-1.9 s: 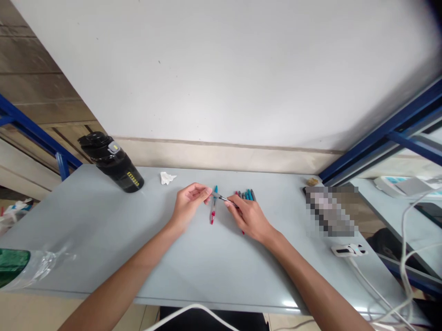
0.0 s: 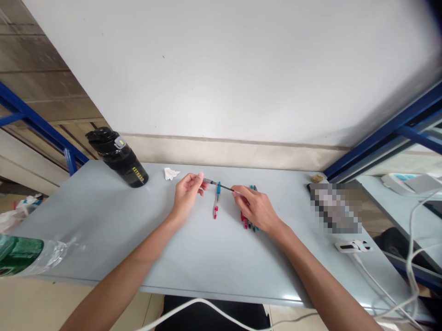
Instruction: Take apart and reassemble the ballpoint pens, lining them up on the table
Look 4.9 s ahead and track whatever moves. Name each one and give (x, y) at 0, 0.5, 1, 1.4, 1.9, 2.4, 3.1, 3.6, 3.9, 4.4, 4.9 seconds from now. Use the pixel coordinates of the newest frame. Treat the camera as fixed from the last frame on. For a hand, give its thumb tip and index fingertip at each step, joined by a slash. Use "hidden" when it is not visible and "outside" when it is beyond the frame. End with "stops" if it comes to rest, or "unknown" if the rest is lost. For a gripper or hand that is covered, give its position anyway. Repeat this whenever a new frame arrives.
left hand: (203, 173)/(201, 184) (202, 174)/(201, 184) (221, 190)/(220, 189) (220, 192)/(220, 188) (220, 195)/(223, 193) (222, 194)/(221, 186) (220, 191)/(218, 186) (220, 189)/(218, 187) (220, 191)/(219, 186) (221, 192)/(220, 193) (222, 193)/(221, 185)

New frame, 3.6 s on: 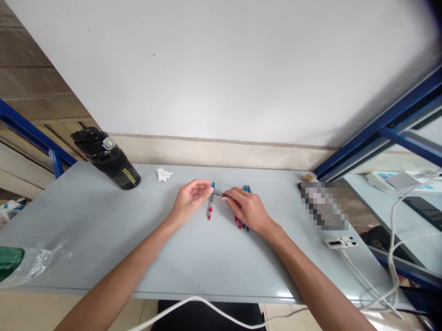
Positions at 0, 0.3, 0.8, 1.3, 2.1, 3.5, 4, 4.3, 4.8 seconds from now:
gray ballpoint pen: (220, 194) (219, 194) (220, 194) (221, 194) (222, 199) (275, 188) (280, 187) (266, 195) (255, 195)
blue pen with pink clicker: (211, 201) (211, 201) (211, 201) (211, 201) (211, 201) (211, 201) (202, 194) (205, 192) (208, 188)
left hand: (213, 190)/(212, 188) (214, 192)/(213, 186) (215, 193)/(214, 193) (216, 194)/(215, 186) (214, 198)/(219, 195) (219, 206)/(222, 201) (203, 197)/(208, 188) (205, 196)/(208, 189) (207, 187)/(206, 183)
right hand: (226, 198)/(223, 197) (227, 199)/(224, 197) (226, 199)/(224, 198) (226, 199)/(223, 197) (225, 199)/(228, 212) (290, 170)/(288, 187) (269, 189)/(261, 182) (261, 210)/(257, 196) (258, 212)/(254, 196)

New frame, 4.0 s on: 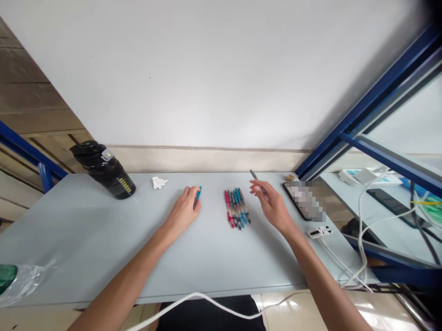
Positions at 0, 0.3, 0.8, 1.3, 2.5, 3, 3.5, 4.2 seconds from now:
gray ballpoint pen: (260, 185) (252, 194) (241, 193) stops
blue pen with pink clicker: (197, 198) (199, 196) (201, 190) (207, 195) (211, 197) (209, 194) (207, 191) (214, 198)
left hand: (197, 201)/(202, 193) (199, 200)/(202, 193) (201, 190)/(199, 187) (207, 195)/(204, 191) (206, 192)/(203, 187) (199, 186)/(195, 190) (192, 182)/(190, 185) (210, 198)/(208, 194)
right hand: (255, 188)/(249, 183) (250, 209)/(246, 197) (248, 211)/(243, 197) (240, 206)/(234, 199) (214, 197)/(209, 210) (216, 201)/(214, 197) (219, 198)/(216, 197) (217, 202)/(214, 201)

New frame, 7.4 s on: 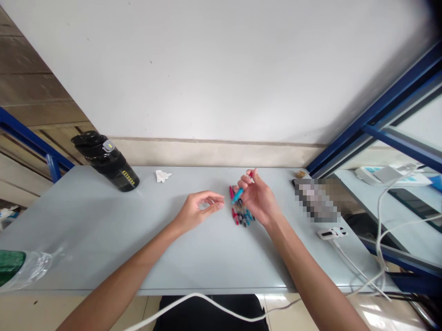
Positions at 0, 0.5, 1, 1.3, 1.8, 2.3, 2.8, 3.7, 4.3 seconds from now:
blue pen with pink clicker: (244, 187) (264, 192) (263, 192) (259, 184) (255, 184) (254, 199) (252, 194) stops
left hand: (224, 205)/(224, 200) (220, 199)/(220, 203) (222, 201)/(221, 206) (221, 201)/(221, 206) (217, 197)/(216, 203) (222, 208)/(225, 211) (220, 206)/(220, 207) (214, 200)/(217, 201) (219, 205)/(222, 207)
right hand: (255, 167)/(251, 175) (276, 172)/(277, 188) (277, 171)/(276, 188) (272, 164)/(266, 180) (251, 185)/(245, 177) (252, 212)/(249, 198) (244, 228)/(243, 201) (255, 209)/(255, 199) (247, 223)/(255, 195)

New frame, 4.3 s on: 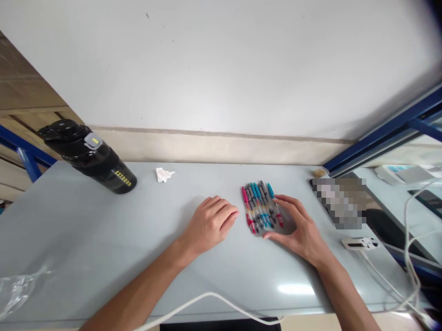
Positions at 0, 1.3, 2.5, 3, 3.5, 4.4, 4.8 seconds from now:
pink ballpoint pen: (248, 210) (248, 210) (248, 210) (248, 209) (243, 210) (241, 193) (222, 201)
left hand: (235, 215)/(238, 217) (212, 187)/(216, 200) (208, 181)/(207, 197) (205, 179)/(205, 195) (207, 180)/(206, 197) (221, 189)/(223, 186) (223, 193)/(226, 193)

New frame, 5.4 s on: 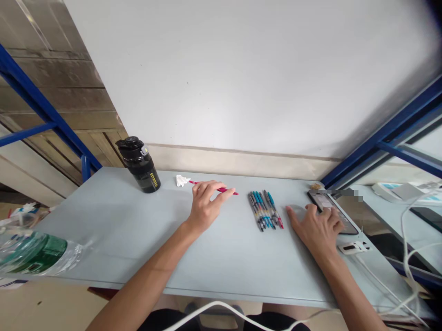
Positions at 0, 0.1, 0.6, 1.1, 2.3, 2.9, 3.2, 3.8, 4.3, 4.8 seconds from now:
pink ballpoint pen: (214, 188) (213, 187) (227, 189) (235, 195) (238, 196) (238, 197) (237, 197) (229, 188) (230, 189) (239, 197)
left hand: (225, 194)/(233, 191) (223, 192)/(232, 191) (220, 181)/(215, 185) (229, 188)/(222, 192) (229, 188)/(225, 191) (229, 187)/(220, 195) (228, 187)/(221, 198) (211, 175)/(207, 189) (211, 176)/(208, 190) (233, 191)/(228, 194)
right hand: (290, 208)/(305, 208) (291, 209)/(306, 209) (290, 207)/(298, 205) (242, 198)/(240, 205) (241, 201)/(238, 201) (239, 202)/(237, 200) (241, 202)/(237, 202) (247, 197)/(240, 196) (247, 197)/(240, 196) (241, 202)/(238, 200)

